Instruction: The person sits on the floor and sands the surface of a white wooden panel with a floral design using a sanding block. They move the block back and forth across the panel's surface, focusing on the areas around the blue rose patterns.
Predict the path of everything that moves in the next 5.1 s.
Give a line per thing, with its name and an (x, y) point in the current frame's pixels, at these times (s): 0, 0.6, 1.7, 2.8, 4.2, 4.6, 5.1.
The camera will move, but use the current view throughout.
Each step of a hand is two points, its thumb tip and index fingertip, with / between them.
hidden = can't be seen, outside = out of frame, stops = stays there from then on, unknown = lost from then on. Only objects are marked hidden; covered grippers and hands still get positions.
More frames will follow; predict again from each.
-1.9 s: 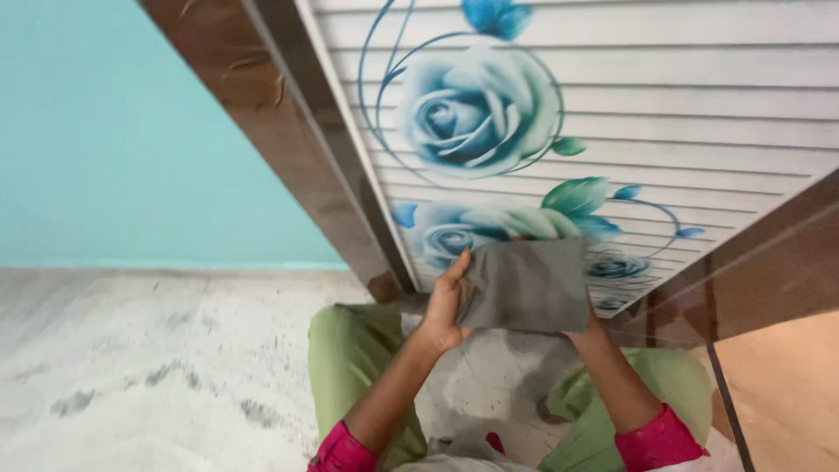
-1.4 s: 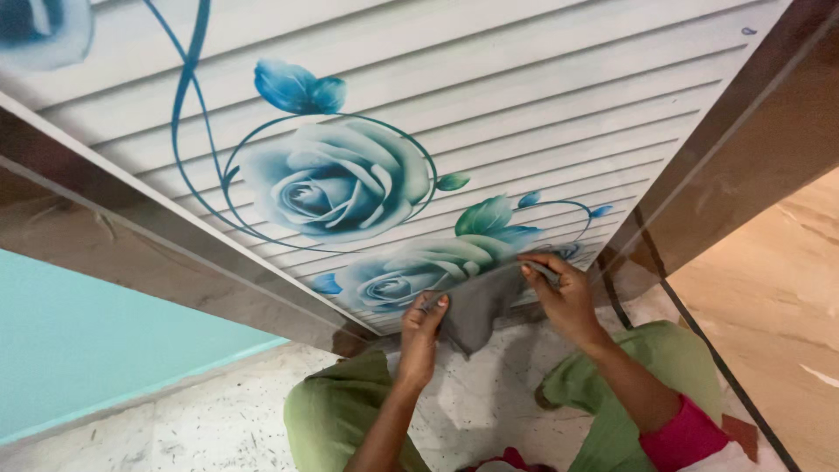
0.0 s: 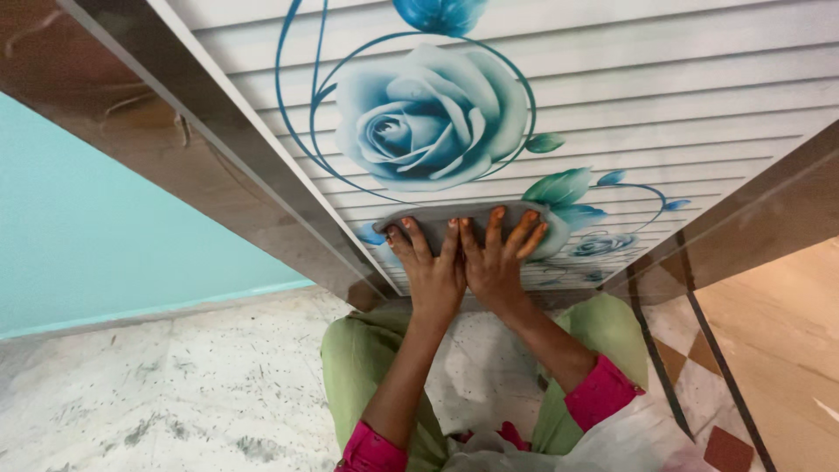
grey sanding cloth: (459, 223) (413, 256) (484, 260) (495, 265) (581, 231) (793, 224) (713, 270)
left hand: (460, 249)/(454, 221) (422, 285)/(402, 255) (489, 292)/(483, 255) (490, 289)/(491, 259) (512, 287)/(527, 269) (469, 256)/(433, 226) (482, 262)/(435, 228)
right hand: (461, 242)/(463, 218) (426, 276)/(408, 258) (491, 289)/(489, 257) (502, 286)/(505, 256) (531, 257)/(548, 224) (709, 234)/(830, 215) (718, 256)/(707, 273)

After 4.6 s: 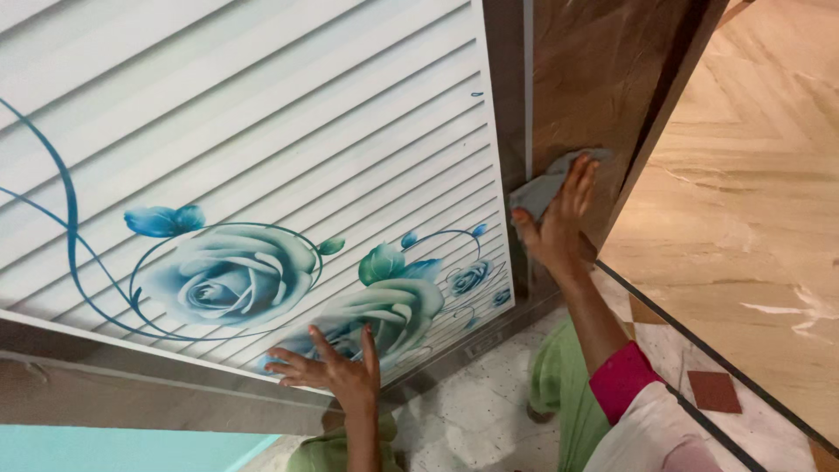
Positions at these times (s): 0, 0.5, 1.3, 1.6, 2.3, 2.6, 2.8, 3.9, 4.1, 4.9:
grey sanding cloth: (556, 184) (566, 230) (411, 274) (494, 203) (508, 250) (437, 278) (385, 279) (592, 198) (561, 224) (421, 293)
right hand: (515, 218)/(571, 166) (556, 220)/(568, 233) (388, 315)/(387, 280) (463, 242)/(488, 189) (479, 264)/(523, 238) (408, 309)/(427, 269) (375, 312)/(356, 292) (581, 191)/(598, 181) (548, 225)/(568, 221) (399, 324)/(426, 282)

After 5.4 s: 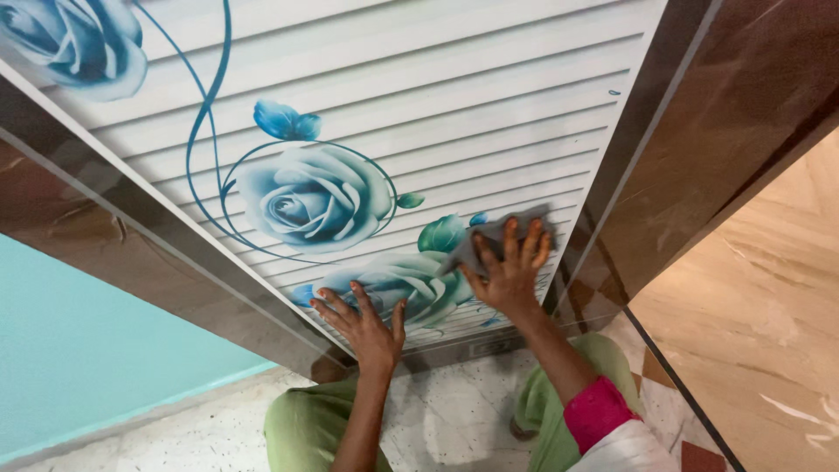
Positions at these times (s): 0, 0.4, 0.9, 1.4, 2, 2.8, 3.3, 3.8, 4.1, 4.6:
grey sanding cloth: (497, 239) (607, 236) (523, 270) (474, 262) (597, 236) (546, 245) (534, 249) (526, 252) stops
left hand: (403, 300)/(353, 283) (402, 298)/(352, 282) (412, 295)/(361, 278) (409, 299)/(360, 282) (409, 303)/(362, 286) (423, 313)/(371, 295) (430, 317)/(377, 303) stops
right hand: (462, 264)/(478, 235) (576, 243)/(634, 232) (492, 276)/(543, 265) (440, 283)/(457, 256) (549, 257)/(592, 223) (504, 260)/(551, 233) (493, 271)/(527, 235) (484, 276)/(512, 241) stops

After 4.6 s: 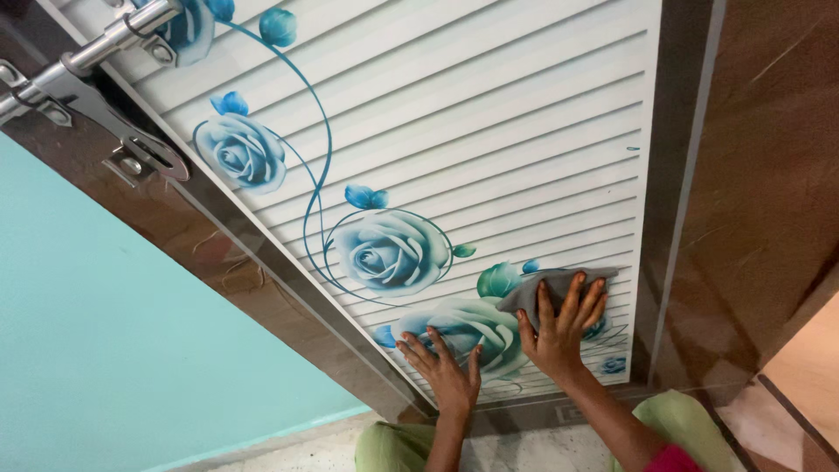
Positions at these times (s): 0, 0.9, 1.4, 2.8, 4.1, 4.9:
grey sanding cloth: (556, 292) (544, 295) (490, 289) (361, 299) (420, 336) (312, 221)
left hand: (477, 346)/(429, 328) (479, 346)/(433, 326) (459, 327)/(435, 301) (408, 296)/(336, 290) (459, 333)/(412, 325) (364, 208)/(281, 209)
right hand: (520, 313)/(541, 282) (511, 315)/(531, 285) (457, 317)/(462, 285) (456, 321)/(440, 312) (451, 350)/(435, 346) (447, 331)/(434, 320)

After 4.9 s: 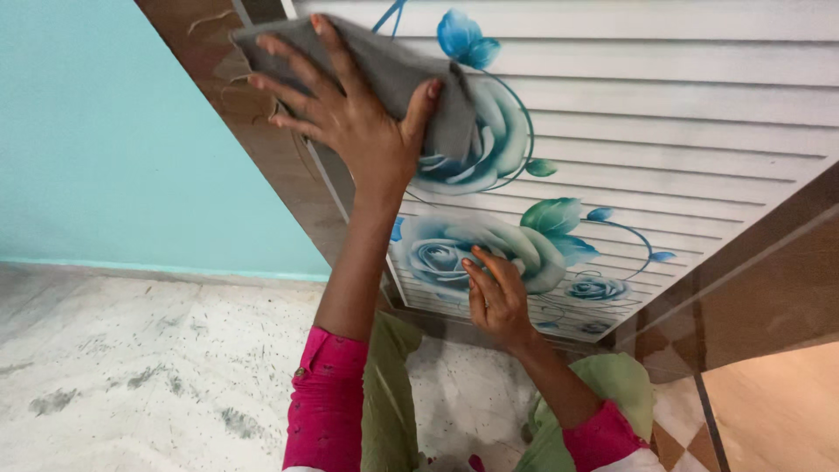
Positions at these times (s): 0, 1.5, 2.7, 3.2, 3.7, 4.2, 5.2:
grey sanding cloth: (367, 81) (337, 183) (552, 197) (519, 244) (488, 307) (486, 268) (448, 282)
left hand: (441, 90)/(332, 45) (397, 198)/(314, 154) (586, 237)/(577, 179) (506, 270)/(510, 242) (481, 331)/(482, 308) (476, 293)/(484, 271) (450, 304)/(442, 277)
right hand: (475, 278)/(466, 261) (549, 290)/(535, 280) (557, 280)/(571, 249) (518, 262)/(532, 238) (484, 325)/(493, 307) (480, 286)/(495, 264) (451, 304)/(449, 280)

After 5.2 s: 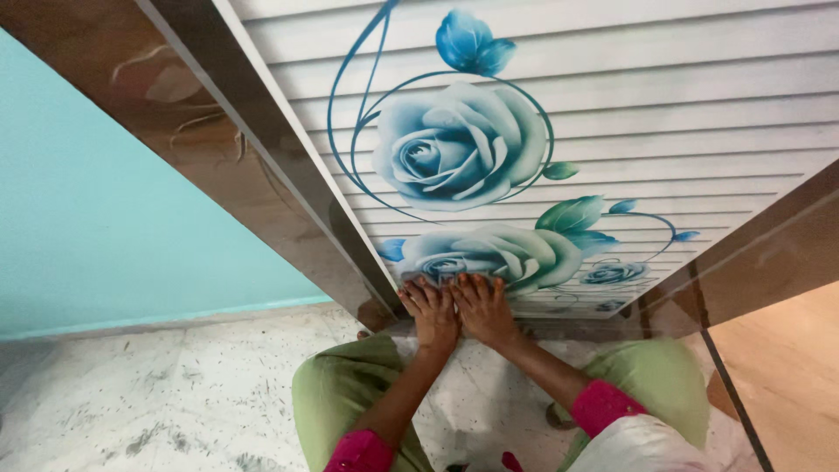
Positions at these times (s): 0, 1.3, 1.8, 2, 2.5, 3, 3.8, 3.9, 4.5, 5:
grey sanding cloth: (450, 282) (489, 233) (538, 231) (564, 244) (549, 286) (494, 306) (438, 300) (433, 295) (486, 238) (786, 220)
left hand: (455, 303)/(443, 278) (492, 258)/(478, 234) (531, 273)/(522, 242) (546, 284)/(541, 253) (529, 325)/(539, 296) (487, 353)/(493, 318) (457, 332)/(449, 307) (452, 327)/(445, 302) (475, 284)/(475, 276) (470, 265)/(464, 251)
right hand: (457, 304)/(451, 280) (491, 251)/(493, 225) (533, 245)/(538, 222) (554, 252)/(565, 230) (540, 301)/(564, 286) (486, 340)/(502, 305) (457, 322)/(447, 297) (451, 313)/(438, 289) (457, 268)/(463, 231) (740, 237)/(831, 228)

